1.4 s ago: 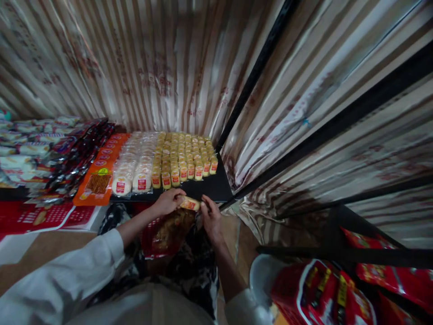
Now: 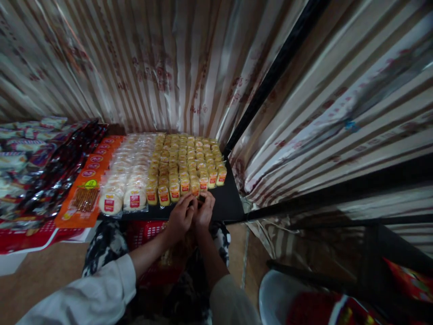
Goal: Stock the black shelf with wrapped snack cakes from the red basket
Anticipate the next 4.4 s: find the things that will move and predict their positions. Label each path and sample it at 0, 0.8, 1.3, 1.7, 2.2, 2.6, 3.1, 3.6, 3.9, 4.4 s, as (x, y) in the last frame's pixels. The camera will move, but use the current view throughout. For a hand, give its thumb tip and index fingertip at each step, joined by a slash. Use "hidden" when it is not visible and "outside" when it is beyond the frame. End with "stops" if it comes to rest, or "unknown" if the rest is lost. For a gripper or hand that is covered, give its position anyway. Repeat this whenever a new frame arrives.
yellow wrapped snack cake with red label: (195, 188) (194, 187) (193, 183) (193, 181) (193, 177) (193, 176) (193, 178) (194, 183) stops
left hand: (191, 207)/(196, 198) (183, 228)/(191, 222) (180, 215)/(187, 206) (190, 204)/(188, 190) (191, 198)/(189, 186) (191, 197)/(191, 184) (191, 209)/(190, 194) (167, 219)/(170, 203) (163, 217)/(167, 204) (168, 216)/(169, 199)
right hand: (196, 198)/(199, 193) (198, 200)/(193, 194) (196, 197)/(192, 190) (194, 197)/(192, 187) (192, 197)/(191, 185) (192, 197)/(190, 183) (194, 198)/(191, 184) (177, 213)/(169, 199) (176, 207)/(169, 192) (171, 200)/(168, 189)

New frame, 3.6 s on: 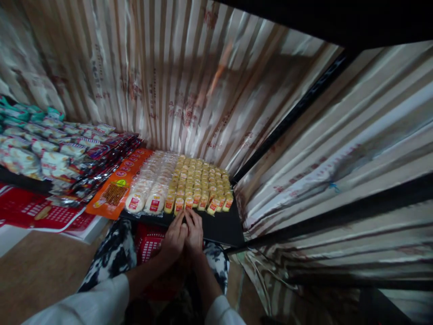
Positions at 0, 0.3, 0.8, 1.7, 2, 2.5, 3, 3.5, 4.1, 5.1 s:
left hand: (183, 226)/(185, 214) (178, 225)/(181, 215) (180, 226)/(183, 211) (183, 217)/(186, 204) (186, 218)/(185, 202) (181, 225)/(181, 211) (177, 217)/(178, 205) (177, 215)/(176, 202) (184, 206)/(179, 199) (188, 202)/(179, 199)
right hand: (189, 224)/(185, 210) (188, 219)/(185, 205) (185, 213)/(184, 202) (186, 214)/(185, 200) (185, 215)/(183, 201) (183, 215)/(180, 201) (182, 218)/(180, 202) (181, 215)/(180, 200) (190, 210)/(191, 199) (195, 212)/(192, 205)

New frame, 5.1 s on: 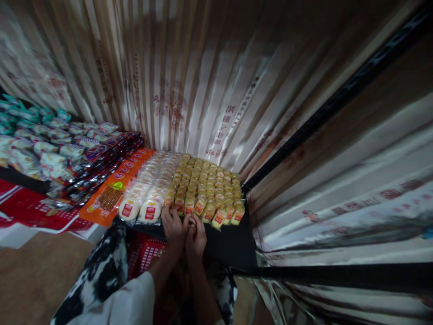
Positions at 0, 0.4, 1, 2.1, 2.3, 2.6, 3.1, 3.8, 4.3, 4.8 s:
left hand: (187, 212)/(177, 208) (180, 211)/(178, 205) (185, 211)/(180, 204) (183, 210)/(181, 202) (183, 210)/(181, 201) (183, 210)/(182, 201) (182, 210)/(181, 202) (180, 215)/(183, 208) (209, 235)/(213, 221) unknown
right hand: (195, 226)/(192, 216) (184, 197)/(183, 183) (175, 175)/(181, 166) (178, 165)/(184, 158) (176, 163)/(182, 158) (179, 159)/(185, 155) (194, 158)/(199, 155) (208, 218)/(206, 208) (214, 236)/(214, 224) (209, 221)/(210, 209)

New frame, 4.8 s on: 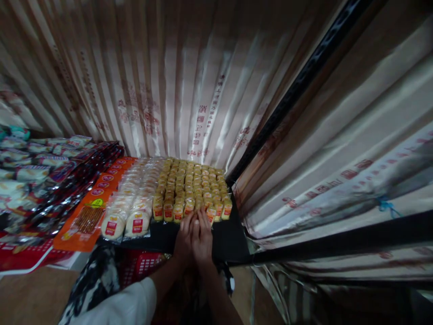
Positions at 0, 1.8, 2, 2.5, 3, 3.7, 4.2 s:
right hand: (197, 222)/(197, 210) (187, 176)/(188, 171) (190, 172)/(189, 167) (190, 167)/(190, 164) (191, 167)/(189, 164) (200, 233)/(197, 225) (195, 230)/(193, 218)

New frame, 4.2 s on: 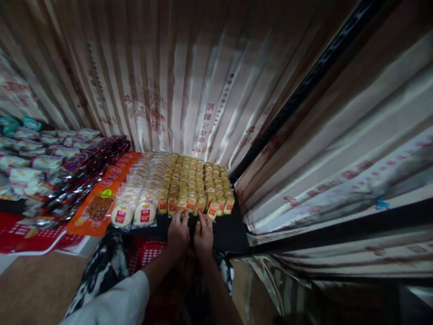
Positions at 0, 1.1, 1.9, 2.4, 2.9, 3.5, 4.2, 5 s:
left hand: (185, 223)/(188, 211) (217, 243)/(223, 237) (217, 228)/(223, 216) (217, 225)/(223, 214) (216, 226)/(222, 213) (215, 227)/(222, 214) (215, 227)/(222, 214) (210, 229)/(217, 215)
right hand: (200, 222)/(198, 211) (239, 211)/(239, 204) unknown

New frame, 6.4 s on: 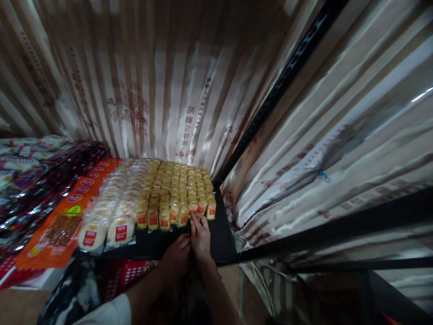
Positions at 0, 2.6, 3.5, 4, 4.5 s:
left hand: (191, 252)/(200, 241) (193, 171)/(193, 173) (195, 173)/(198, 170) (200, 205)/(204, 206) (198, 200)/(204, 199)
right hand: (194, 221)/(190, 212) (194, 222)/(192, 208) (194, 223)/(192, 208) (201, 223)/(198, 210) (203, 220)/(203, 205)

